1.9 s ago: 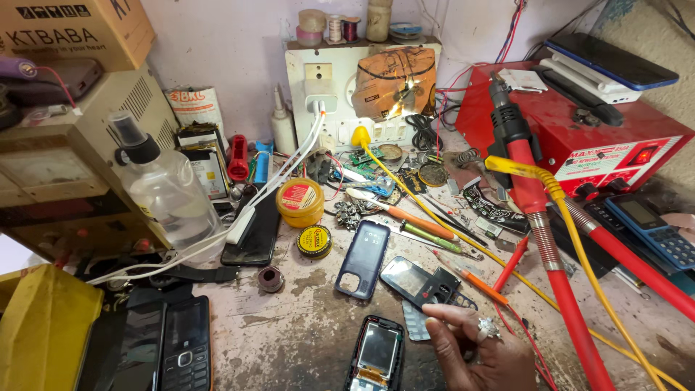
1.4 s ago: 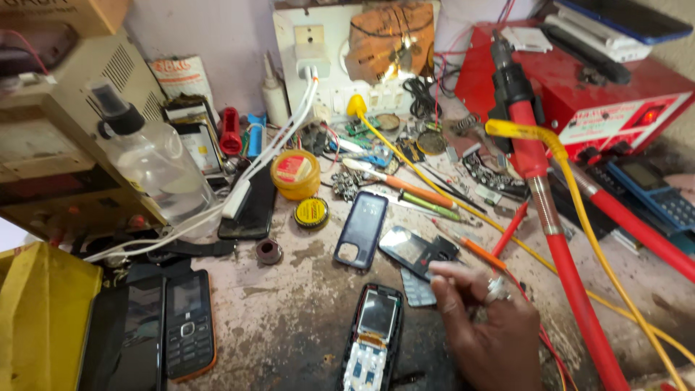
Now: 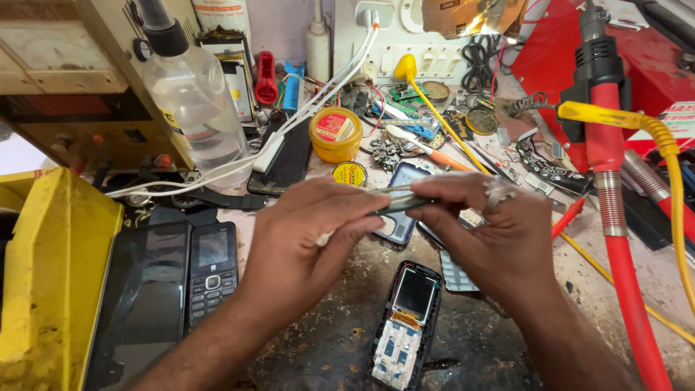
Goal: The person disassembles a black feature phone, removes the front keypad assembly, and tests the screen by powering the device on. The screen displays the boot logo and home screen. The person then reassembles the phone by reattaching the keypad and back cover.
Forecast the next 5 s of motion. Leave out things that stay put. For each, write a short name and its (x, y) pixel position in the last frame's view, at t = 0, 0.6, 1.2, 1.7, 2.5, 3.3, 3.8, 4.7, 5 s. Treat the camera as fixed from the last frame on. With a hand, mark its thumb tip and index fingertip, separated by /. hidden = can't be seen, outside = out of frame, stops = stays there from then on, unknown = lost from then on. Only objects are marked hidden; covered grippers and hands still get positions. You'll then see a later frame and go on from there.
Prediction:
black tape roll: (375, 203) (374, 209) (341, 194) (368, 196) (390, 208) (343, 178) (345, 181) (384, 219) (382, 212)
left hand: (373, 223)/(379, 199) (387, 240)/(389, 210) (347, 195)/(339, 172) (351, 207)/(349, 184) (396, 256)/(412, 204) (397, 251)/(391, 198) (393, 254)/(394, 199) (411, 268)/(410, 216) (404, 255)/(407, 210)
right hand: (422, 210)/(425, 187) (407, 223)/(408, 204) (544, 199)/(544, 185) (521, 232)/(529, 226) (440, 224)/(447, 192) (435, 228)/(424, 225) (430, 225)/(418, 225) (432, 218)/(430, 222) (432, 224)/(432, 225)

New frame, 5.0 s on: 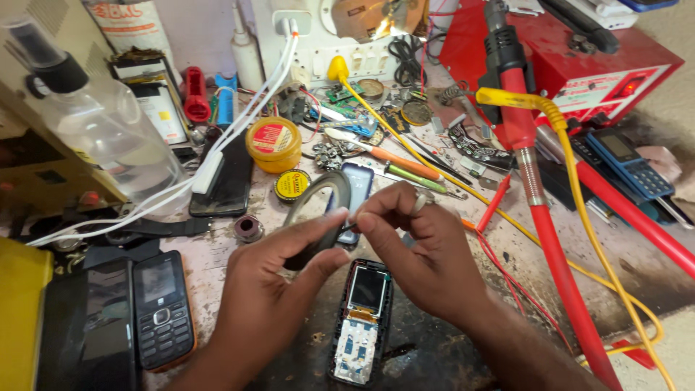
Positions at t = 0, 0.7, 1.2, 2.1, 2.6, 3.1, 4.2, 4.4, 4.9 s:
black tape roll: (317, 220) (317, 218) (317, 219) (318, 217) (318, 220) (329, 232) (321, 227) stops
small metal blade: hidden hidden hidden hidden (459, 196) (385, 228) (347, 239) (346, 241) (347, 245)
left hand: (343, 259)/(341, 214) (342, 258)/(348, 222) (345, 259)/(345, 215) (334, 252)/(334, 204) (330, 257)/(329, 199) (339, 268)/(341, 207) (342, 277)/(330, 191) (342, 275)/(336, 192) (341, 278)/(352, 216)
right hand: (366, 224)/(367, 225) (464, 202)/(459, 189) (460, 216)/(464, 209) (466, 213)/(446, 208) (463, 206)/(461, 197) (396, 246)/(399, 215) (366, 250)/(369, 240) (366, 252)/(366, 243) (366, 254)/(363, 243)

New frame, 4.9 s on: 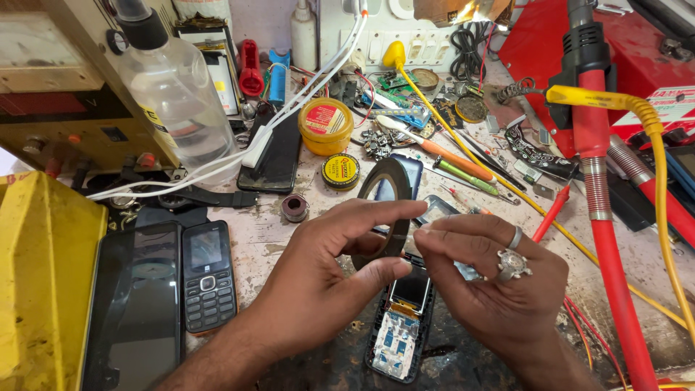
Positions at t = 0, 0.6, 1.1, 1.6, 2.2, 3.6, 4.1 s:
black tape roll: (382, 215) (378, 213) (377, 210) (377, 212) (392, 219) (382, 219) (371, 197)
small metal blade: (407, 237) (405, 237) (396, 239) (402, 237) (415, 237) (463, 203) hidden
left hand: (402, 270)/(421, 208) (398, 268)/(418, 207) (399, 269)/(418, 207) (400, 267)/(416, 202) (407, 274)/(416, 201) (400, 268)/(401, 177) (394, 270)/(400, 177)
right hand: (425, 249)/(427, 236) (424, 250)/(425, 237) (417, 251)/(419, 240) (417, 250)/(421, 241) (426, 247)/(433, 243) (475, 223)/(474, 202) (444, 231)/(446, 190)

